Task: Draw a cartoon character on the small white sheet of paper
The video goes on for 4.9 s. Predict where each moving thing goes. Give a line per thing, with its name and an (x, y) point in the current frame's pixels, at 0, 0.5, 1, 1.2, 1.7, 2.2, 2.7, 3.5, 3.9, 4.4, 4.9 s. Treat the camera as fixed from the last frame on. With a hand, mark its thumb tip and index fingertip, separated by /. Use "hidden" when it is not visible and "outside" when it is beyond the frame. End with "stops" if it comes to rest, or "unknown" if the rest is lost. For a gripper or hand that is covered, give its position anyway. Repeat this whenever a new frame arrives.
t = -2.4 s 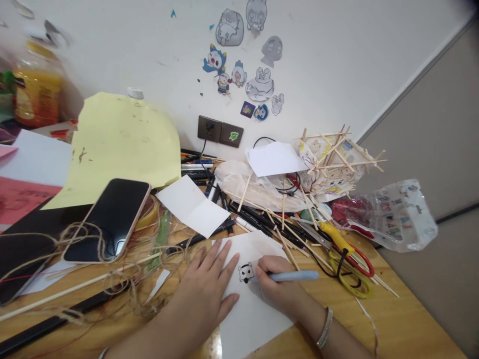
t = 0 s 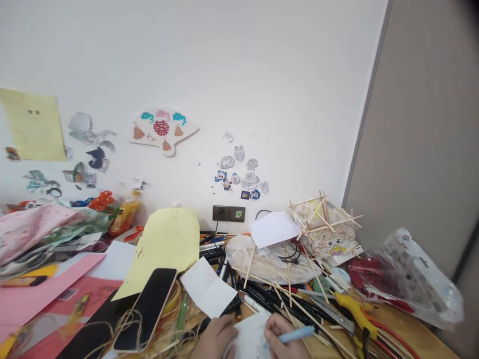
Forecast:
light blue pen: (290, 337) (291, 336) (291, 336) (296, 332) (297, 356) (294, 351) (297, 358) stops
small white paper with cartoon drawing: (253, 344) (252, 345) (252, 346) outside outside outside outside stops

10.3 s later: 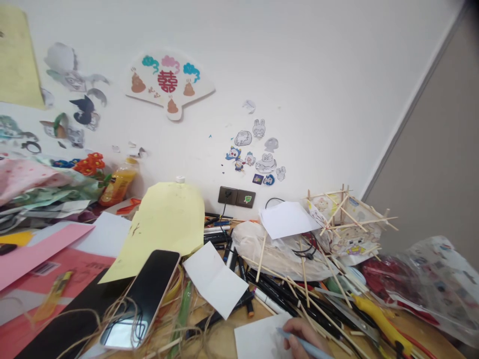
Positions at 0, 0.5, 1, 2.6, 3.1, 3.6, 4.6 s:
light blue pen: hidden hidden (321, 349) (317, 358) (319, 358) outside outside

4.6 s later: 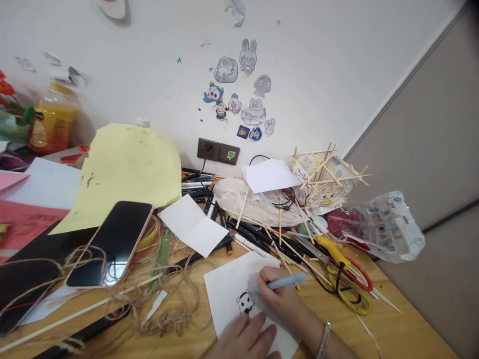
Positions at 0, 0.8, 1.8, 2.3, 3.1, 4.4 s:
left hand: (284, 355)/(276, 337) (284, 356)/(277, 339) (283, 355)/(276, 339) (283, 354)/(277, 341) (282, 358)/(278, 347) (281, 358)/(278, 350)

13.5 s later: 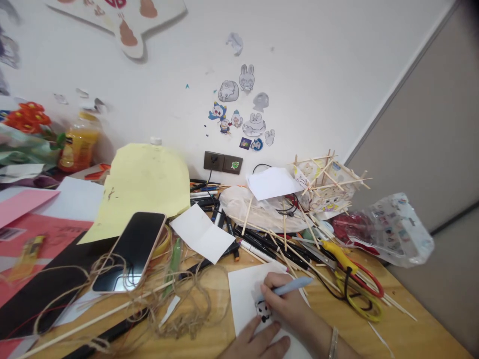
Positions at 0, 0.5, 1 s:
left hand: outside/(287, 343) outside/(294, 357) outside

